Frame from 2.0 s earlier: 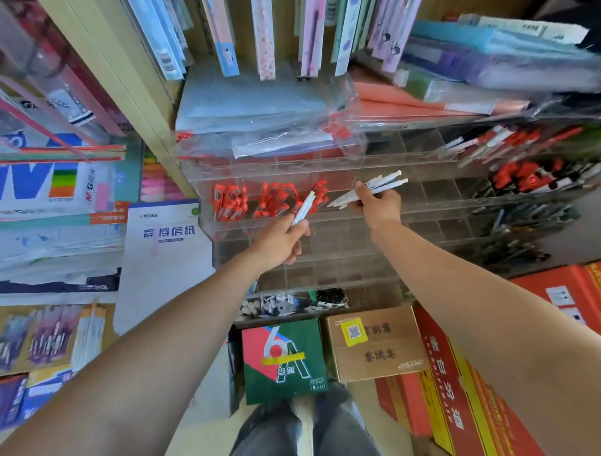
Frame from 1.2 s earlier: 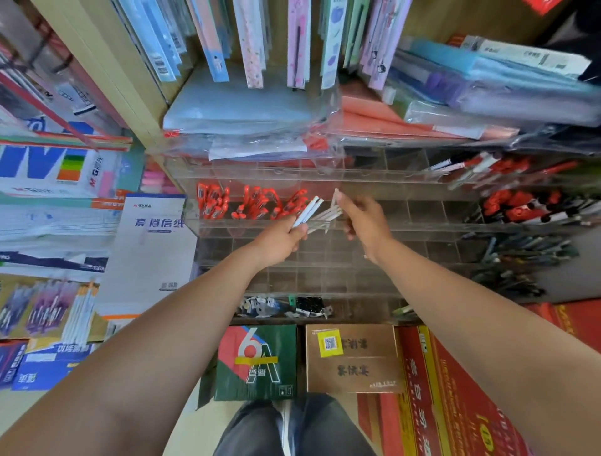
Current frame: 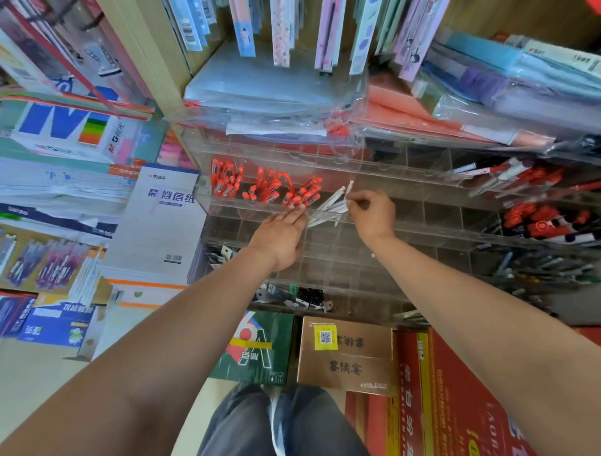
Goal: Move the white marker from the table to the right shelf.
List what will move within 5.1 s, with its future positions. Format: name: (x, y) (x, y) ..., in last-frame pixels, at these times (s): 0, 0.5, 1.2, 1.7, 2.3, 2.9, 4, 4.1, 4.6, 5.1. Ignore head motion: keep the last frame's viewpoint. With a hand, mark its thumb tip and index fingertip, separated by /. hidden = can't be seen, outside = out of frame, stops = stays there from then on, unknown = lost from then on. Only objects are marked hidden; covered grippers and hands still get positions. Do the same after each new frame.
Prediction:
bunch of white-grey markers: (5, 254) (5, 254) (5, 254) (5, 254) (5, 254) (7, 248) outside outside outside (99, 241)
single white marker: hidden hidden hidden outside outside (7, 253) outside outside outside (115, 272)
left hand: (300, 243)/(308, 205) (222, 247)/(232, 240) outside outside outside (2, 264)/outside outside outside outside (105, 259)/(101, 261)
right hand: (349, 203)/(346, 199) (259, 231)/(257, 225) outside outside (6, 256)/(14, 259) (14, 256)/(19, 259) outside outside (8, 257)/(2, 261) (130, 258)/(113, 266)

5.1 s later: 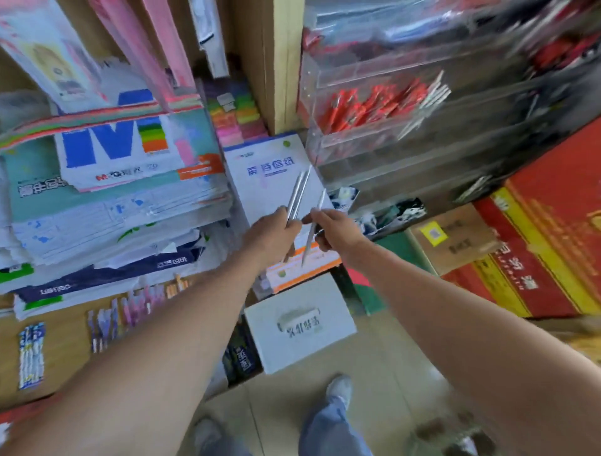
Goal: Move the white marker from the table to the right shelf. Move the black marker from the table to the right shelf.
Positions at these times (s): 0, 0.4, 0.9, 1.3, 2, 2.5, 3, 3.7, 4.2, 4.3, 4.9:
bunch of white-grey markers: (297, 198) (369, 131) (419, 89) (431, 90) (476, 78) (469, 80) (454, 97) stops
single white marker: (313, 227) (393, 152) (479, 69) (435, 99) hidden hidden hidden hidden hidden hidden hidden
left hand: (299, 218)/(288, 227) (362, 150)/(352, 159) (414, 108)/(409, 116) (437, 105)/(423, 110) (476, 92)/(456, 92) (459, 109)/(439, 93) (458, 113)/(442, 94) (347, 172)/(344, 173) (152, 354)/(158, 364) (130, 372)/(130, 387) (61, 382)/(67, 383)
right hand: (313, 211)/(306, 224) (394, 149)/(394, 151) (477, 70)/(475, 73) (446, 90)/(447, 88) (474, 71)/(482, 72) (474, 70)/(473, 70) (465, 86)/(469, 75) (363, 160)/(366, 169) (185, 309)/(182, 314) (164, 324)/(163, 327) (113, 341)/(113, 346)

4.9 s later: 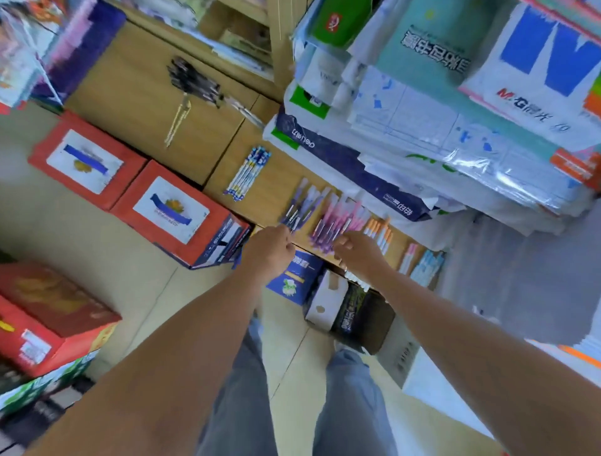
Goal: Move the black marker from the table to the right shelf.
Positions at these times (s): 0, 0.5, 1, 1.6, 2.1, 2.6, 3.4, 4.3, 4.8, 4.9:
bunch of black markers with frosted caps: (308, 209) (308, 209) (310, 211) (307, 205) (304, 209) (388, 219) outside outside outside outside
small bunch of dark markers with frosted caps: (295, 204) (295, 204) (298, 198) (291, 195) (290, 191) (374, 198) outside outside outside outside
left hand: (287, 240)/(286, 242) (286, 220)/(282, 211) (285, 215)/(280, 199) (283, 203)/(276, 203) (285, 198)/(281, 204) (367, 211)/(366, 217) outside outside outside outside
right hand: (340, 246)/(333, 247) (304, 215)/(310, 220) (303, 210)/(324, 208) (296, 214)/(313, 211) (298, 209)/(302, 211) (392, 204)/(381, 217) outside outside outside outside

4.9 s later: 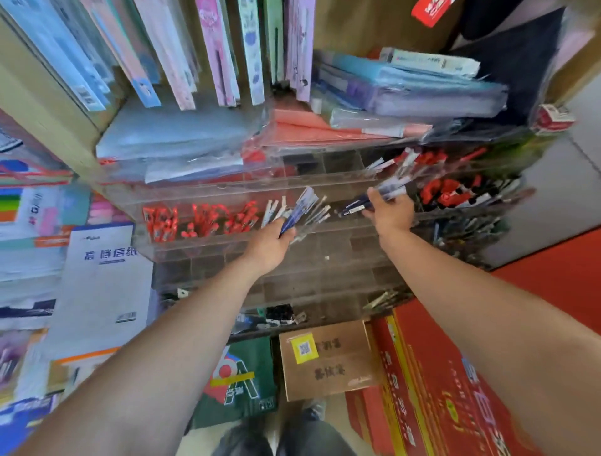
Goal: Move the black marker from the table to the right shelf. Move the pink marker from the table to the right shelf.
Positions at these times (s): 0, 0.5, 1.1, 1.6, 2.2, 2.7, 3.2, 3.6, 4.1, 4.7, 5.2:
bunch of black markers with frosted caps: (372, 197) (356, 207) (352, 209) stops
small bunch of dark markers with frosted caps: (297, 212) (305, 212) (336, 217) (362, 202) (357, 208) stops
left hand: (295, 227)/(293, 234) (304, 225)/(301, 233) (331, 232)/(327, 233) (309, 256)/(310, 221) (307, 255)/(308, 226) (186, 305)/(195, 293) outside outside outside outside outside
right hand: (369, 191)/(373, 197) (350, 205)/(355, 207) (340, 205)/(340, 209) (364, 194)/(365, 197) (353, 210)/(370, 195) (240, 271)/(246, 271) outside outside outside (3, 354)/(29, 350) (1, 357)/(20, 354)

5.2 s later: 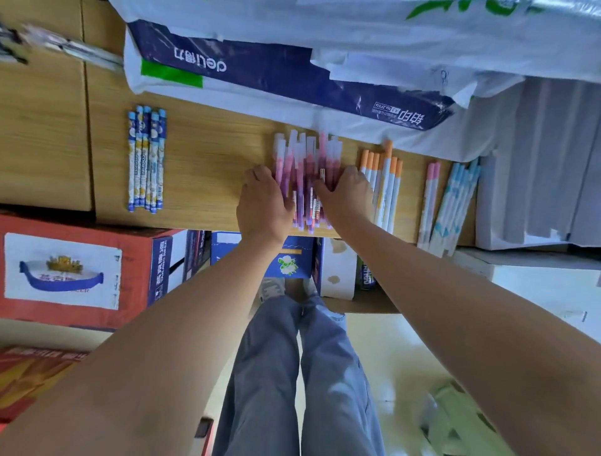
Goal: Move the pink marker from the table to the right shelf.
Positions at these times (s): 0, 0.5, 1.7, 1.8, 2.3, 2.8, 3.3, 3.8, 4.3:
bunch of pink markers: (329, 174) (328, 179) outside outside hidden hidden hidden hidden hidden
small bunch of pink markers: (284, 169) (275, 163) outside outside hidden hidden hidden hidden hidden
left hand: (287, 194)/(265, 179) (272, 182)/(254, 175) outside outside unknown
right hand: (320, 179)/(339, 181) (322, 182)/(331, 186) outside outside unknown

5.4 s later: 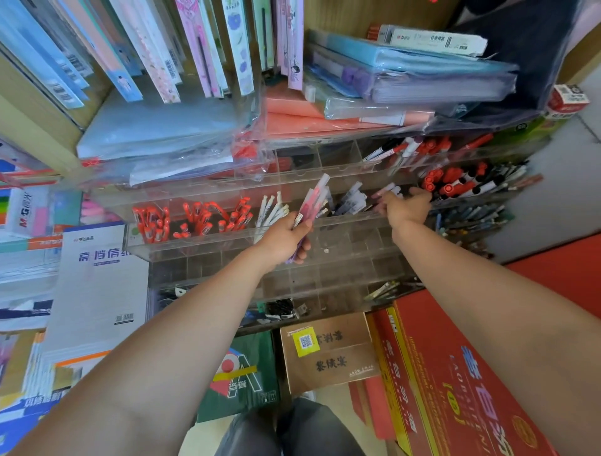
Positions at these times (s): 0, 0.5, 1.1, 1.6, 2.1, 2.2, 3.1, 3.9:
small bunch of pink markers: (309, 209) (339, 238) (366, 220) (418, 179) (409, 185) (402, 188) (382, 189) hidden
left hand: (309, 221)/(310, 227) (338, 253)/(337, 254) (359, 235)/(355, 233) (336, 241)/(343, 209) (329, 245)/(339, 212) (329, 244)/(339, 212) (325, 233)/(339, 214) outside
right hand: (379, 190)/(404, 189) (333, 223)/(340, 230) (368, 200)/(372, 208) (426, 158)/(431, 169) (406, 174)/(410, 182) (395, 179)/(400, 185) (377, 204)/(376, 199) outside

